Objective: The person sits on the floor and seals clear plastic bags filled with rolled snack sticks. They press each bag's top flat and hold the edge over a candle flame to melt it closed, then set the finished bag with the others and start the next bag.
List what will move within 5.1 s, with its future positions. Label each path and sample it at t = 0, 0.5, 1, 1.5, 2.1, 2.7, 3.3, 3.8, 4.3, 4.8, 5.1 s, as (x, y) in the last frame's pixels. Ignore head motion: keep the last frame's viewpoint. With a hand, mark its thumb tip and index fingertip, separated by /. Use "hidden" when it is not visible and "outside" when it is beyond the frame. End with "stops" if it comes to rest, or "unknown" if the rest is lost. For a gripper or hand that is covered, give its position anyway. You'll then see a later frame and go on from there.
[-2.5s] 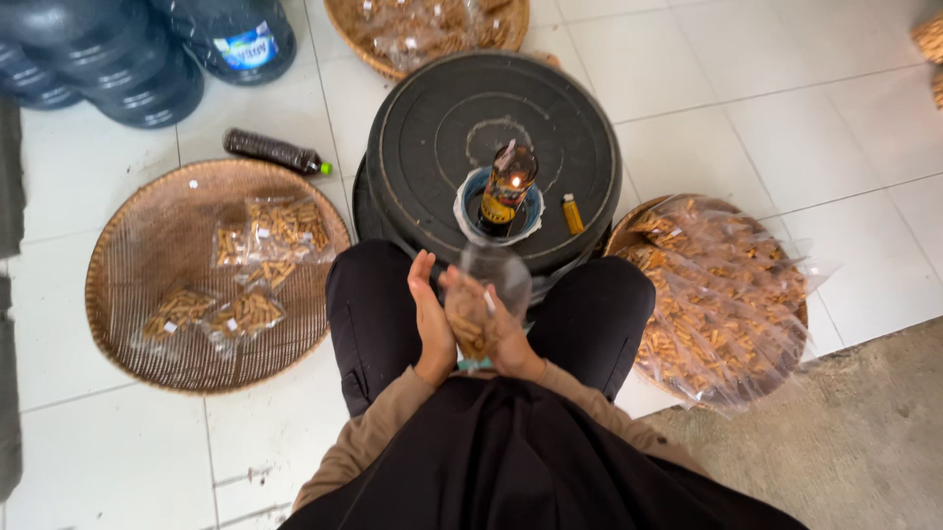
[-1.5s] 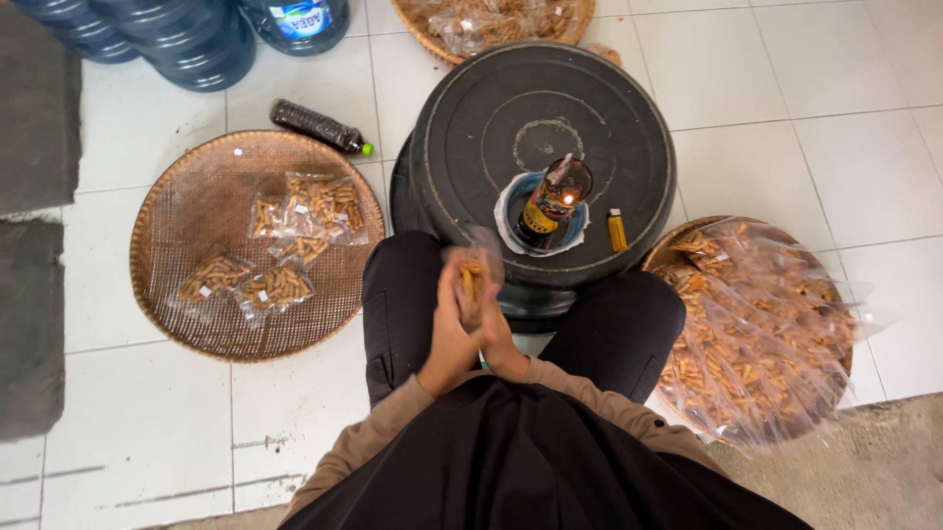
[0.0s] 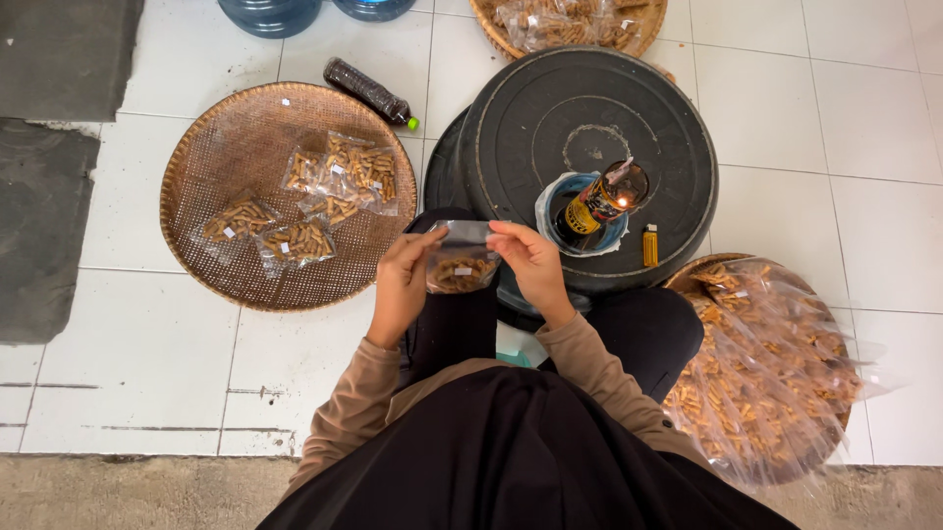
clear plastic bag of snack sticks: (461, 262) (459, 269) (453, 262) (444, 263) (433, 269) (431, 275) (446, 287) (457, 276) (477, 319) (486, 308) (497, 304)
left hand: (426, 250)/(443, 227) (441, 258)/(435, 235) (435, 236)/(435, 227) (447, 224)/(439, 221) (431, 228)/(427, 225) (410, 244)/(400, 245) (445, 283)/(436, 282) (445, 276)/(447, 275) (473, 298)/(460, 295) (460, 268)/(465, 265) (477, 260)/(458, 256)
right hand: (500, 243)/(493, 226) (488, 248)/(483, 229) (484, 230)/(482, 225) (468, 226)/(468, 217) (431, 231)/(434, 224) (432, 233)/(433, 229) (462, 274)/(466, 277) (518, 267)/(531, 255) (511, 295)/(520, 293) (531, 262)/(539, 266) (539, 243)/(544, 251)

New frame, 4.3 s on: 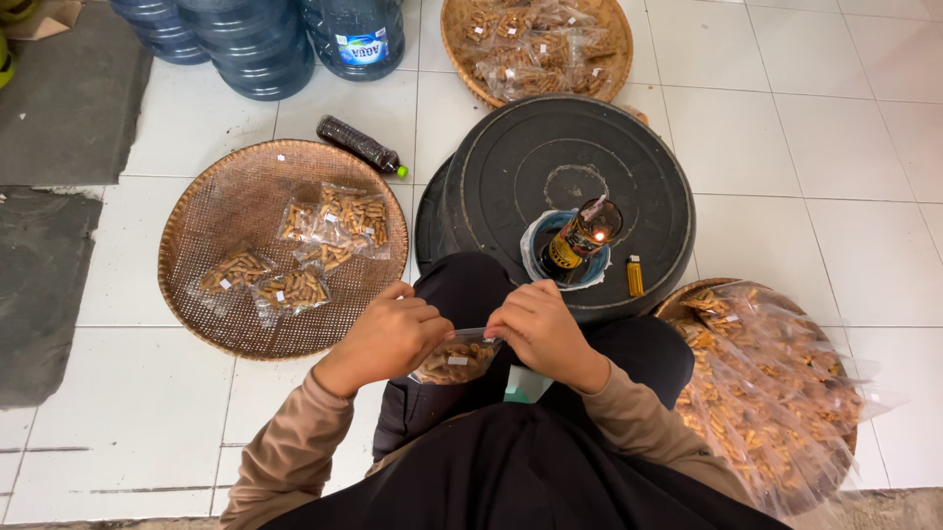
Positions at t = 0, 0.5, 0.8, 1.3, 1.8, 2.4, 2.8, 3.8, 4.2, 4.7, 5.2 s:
clear plastic bag of snack sticks: (455, 358) (465, 346) (477, 342) (525, 342) (584, 313) (589, 291) (589, 288) (593, 283) (595, 284) (599, 285) (604, 285)
left hand: (451, 337)/(439, 335) (439, 309)/(443, 307) (455, 301)/(437, 298) (553, 288)/(548, 287) (593, 258)/(589, 261) (591, 232)/(588, 238) stops
right hand: (486, 333)/(495, 331) (506, 300)/(514, 304) (514, 282)/(519, 289) (565, 276)/(557, 285) (610, 262)/(603, 266) (613, 237)/(605, 241) (613, 233)/(609, 237) (624, 229)/(619, 235) (629, 231)/(623, 236) (638, 233)/(631, 236) (646, 234)/(639, 238)

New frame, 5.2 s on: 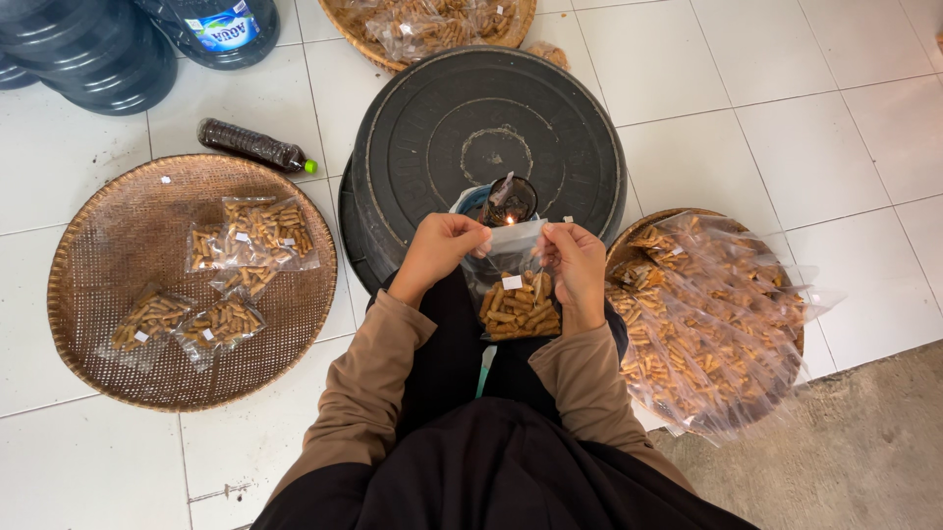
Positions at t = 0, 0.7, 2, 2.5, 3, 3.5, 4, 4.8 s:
clear plastic bag of snack sticks: (517, 291) (520, 292) (512, 295) (516, 293) (527, 293) (532, 291) (539, 291) (546, 293)
left hand: (486, 231)/(488, 238) (481, 235)/(485, 231) (469, 241)/(470, 231) (477, 243)/(468, 220) (488, 242)/(475, 214) (495, 240)/(480, 213) (502, 238)/(484, 213) (505, 237)/(478, 230)
right hand: (552, 226)/(545, 231) (555, 227)/(548, 230) (544, 228)/(538, 232) (555, 227)/(550, 232) (568, 229)/(562, 233) (576, 229)/(570, 233) (587, 230)/(581, 233) (599, 233)/(593, 235)

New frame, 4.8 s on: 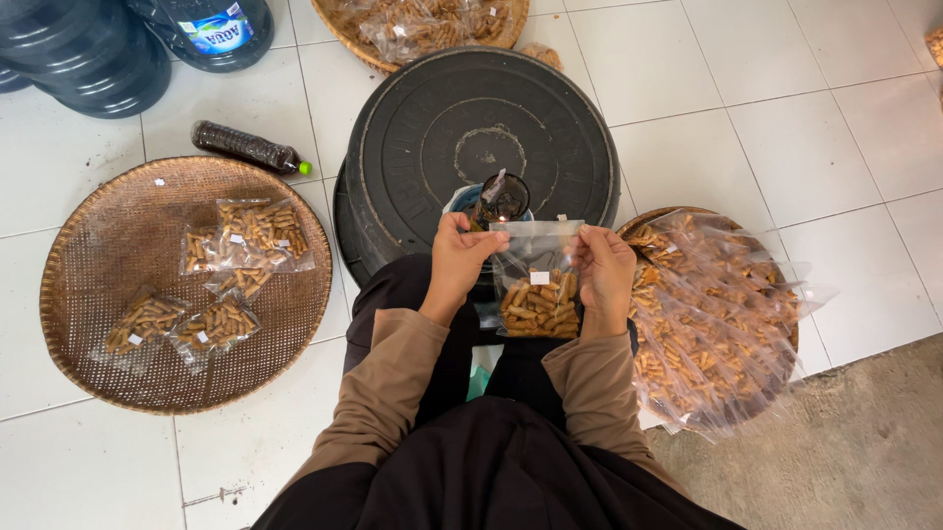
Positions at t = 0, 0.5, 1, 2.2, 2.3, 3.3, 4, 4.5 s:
clear plastic bag of snack sticks: (538, 287) (544, 287) (547, 287) (526, 284) (524, 284) (513, 285) (504, 287) (498, 290)
left hand: (496, 232)/(469, 225) (504, 232)/(475, 225) (507, 232)/(478, 226) (482, 234)/(455, 230) (478, 233)/(451, 229) (465, 238)/(437, 234) (453, 242)/(426, 238) (440, 248)/(415, 247)
right hand: (589, 227)/(584, 230) (597, 230)/(591, 232) (602, 231)/(597, 235) (575, 225)/(570, 227) (572, 224)/(567, 226) (555, 222)/(550, 226) (543, 222)/(538, 227) (531, 225)/(525, 229)

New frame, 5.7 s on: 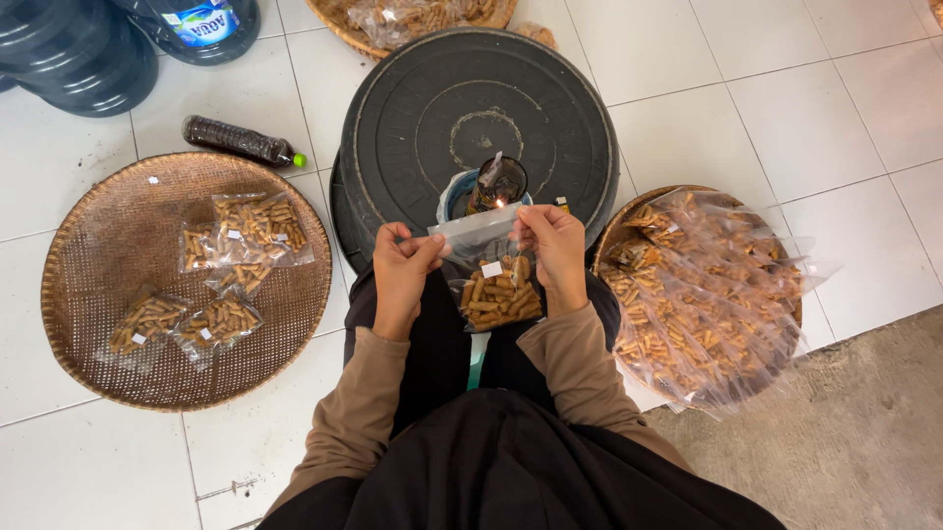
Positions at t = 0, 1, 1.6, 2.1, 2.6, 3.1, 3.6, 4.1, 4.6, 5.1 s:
clear plastic bag of snack sticks: (495, 275) (517, 265) (531, 265) (542, 267) (548, 270) (496, 302) (451, 304) (458, 307) (471, 284) (474, 270)
left hand: (435, 236)/(409, 233) (469, 216)/(442, 211) (488, 213)/(459, 208) (501, 214)/(471, 208) (508, 217)/(477, 211) (453, 272)/(422, 269) (419, 282)/(392, 281) (411, 278)/(386, 274) (420, 243)/(397, 239) (423, 228)/(401, 226)
right hand: (527, 208)/(521, 214) (562, 203)/(556, 206) (582, 205)/(576, 208) (597, 209)/(591, 212) (604, 213)/(598, 216) (557, 254)/(553, 256) (511, 255)/(518, 225) (496, 249)/(480, 244) (508, 226)/(504, 226) (511, 211)/(507, 213)

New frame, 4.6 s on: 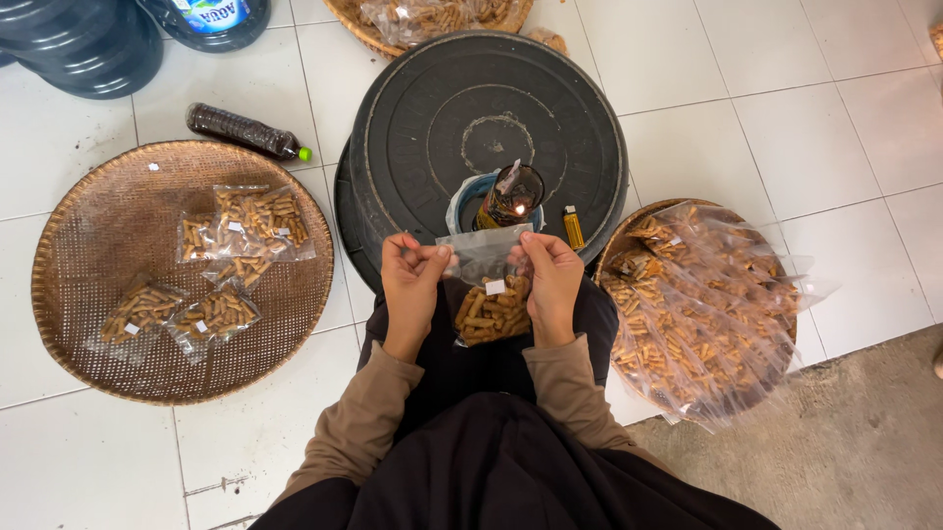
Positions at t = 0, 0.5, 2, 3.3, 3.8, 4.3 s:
clear plastic bag of snack sticks: (491, 293) (494, 279) (474, 290) (424, 335) (278, 325) (242, 339)
left hand: (442, 249)/(418, 245) (445, 235)/(422, 232) (423, 249)/(398, 248) (409, 355)/(378, 347) (172, 334)/(153, 352) (279, 316)/(240, 311)
right hand: (530, 236)/(525, 236) (533, 222)/(529, 224) (510, 230)/(505, 231) (381, 394)/(388, 320) (573, 301)/(575, 308) (697, 310)/(714, 309)

